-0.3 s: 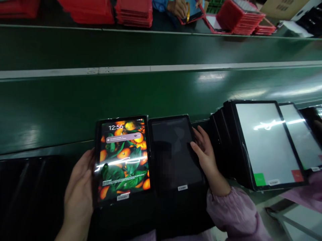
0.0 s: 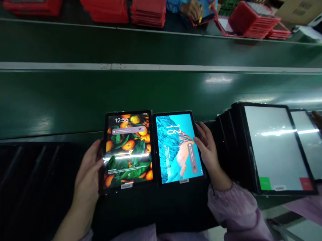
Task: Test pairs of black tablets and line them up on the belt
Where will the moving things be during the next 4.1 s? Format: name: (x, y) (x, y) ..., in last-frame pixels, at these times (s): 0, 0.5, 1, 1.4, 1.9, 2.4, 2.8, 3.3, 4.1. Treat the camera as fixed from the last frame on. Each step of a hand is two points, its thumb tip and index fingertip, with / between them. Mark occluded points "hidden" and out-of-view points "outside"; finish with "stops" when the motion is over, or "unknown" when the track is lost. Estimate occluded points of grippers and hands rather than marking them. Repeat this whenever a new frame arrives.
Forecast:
left hand: (108, 153)/(100, 142) (115, 144)/(100, 128) (102, 136)/(98, 127) (103, 147)/(100, 132) (113, 179)/(97, 141) (115, 184)/(101, 144) (117, 166)/(89, 137) (118, 178)/(97, 144) (106, 176)/(98, 153)
right hand: (194, 136)/(197, 122) (172, 160)/(170, 164) (186, 144)/(185, 149) (183, 164)/(175, 168) (191, 205)/(184, 208) (188, 185)/(176, 159) (187, 194)/(171, 175) (193, 197)/(181, 195) (181, 200)/(171, 196)

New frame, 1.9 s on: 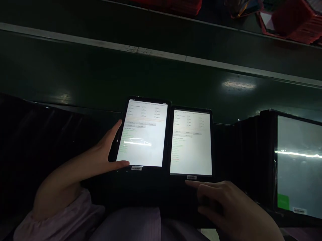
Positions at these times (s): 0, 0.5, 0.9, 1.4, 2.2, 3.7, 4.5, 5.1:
left hand: (125, 159)/(116, 121) (126, 164)/(119, 124) (131, 148)/(110, 115) (130, 160)/(116, 124) (121, 155)/(114, 132) unknown
right hand: (197, 203)/(190, 204) (197, 183)/(191, 155) (196, 191)/(183, 170) (200, 196)/(188, 191) (187, 196)/(178, 189) (205, 146)/(205, 149) (208, 145)/(200, 143) (187, 153)/(179, 147)

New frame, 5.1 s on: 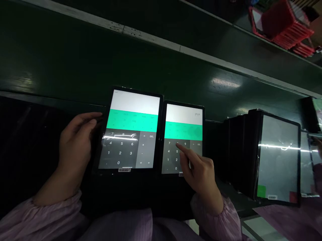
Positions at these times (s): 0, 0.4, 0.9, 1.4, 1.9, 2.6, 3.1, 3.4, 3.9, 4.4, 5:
left hand: (97, 120)/(100, 115) (100, 121)/(103, 115) (100, 117)/(104, 109) unknown
right hand: (181, 151)/(173, 145) (204, 140)/(199, 155) (203, 138)/(197, 150) (152, 133)/(149, 130) (145, 128)/(143, 127) (150, 129)/(145, 130) (148, 129)/(143, 129) (174, 122)/(167, 124) (211, 124)/(211, 125) (211, 132)/(210, 131) (169, 154)/(170, 166)

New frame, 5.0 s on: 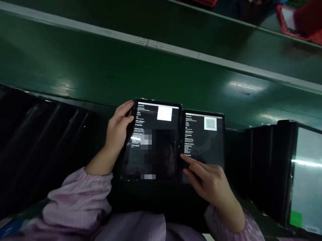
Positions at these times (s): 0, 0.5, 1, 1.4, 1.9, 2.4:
left hand: (133, 117)/(135, 105) (133, 119)/(135, 104) (135, 116)/(136, 103) (137, 110)/(135, 100) (134, 112)/(132, 101) (138, 121)/(132, 103)
right hand: (189, 165)/(189, 176) (209, 156)/(201, 159) (208, 135)/(204, 142) (216, 135)/(210, 143) (212, 147)/(212, 159) (217, 144)/(215, 156)

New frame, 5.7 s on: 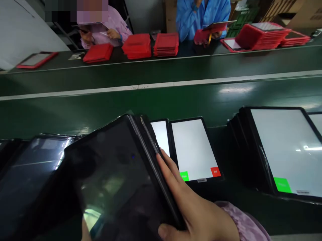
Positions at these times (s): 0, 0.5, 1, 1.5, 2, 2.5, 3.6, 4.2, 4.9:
black tablet with red abstract wallpaper: (153, 157) (141, 160) (134, 162) (152, 154) (150, 156) (150, 157) (148, 153) (148, 153) (146, 151)
black tablet with forest road wallpaper: (120, 191) (87, 191) (201, 153) (197, 153) (197, 154) (197, 152) (200, 150) (200, 151) (194, 146)
right hand: (153, 239)/(156, 151) outside/(120, 181) (220, 158)/(221, 140) (213, 144)/(215, 130) (208, 132)/(213, 115) (214, 131)/(227, 114) (221, 132)/(216, 128) (221, 136)/(213, 131) (215, 167)/(217, 178)

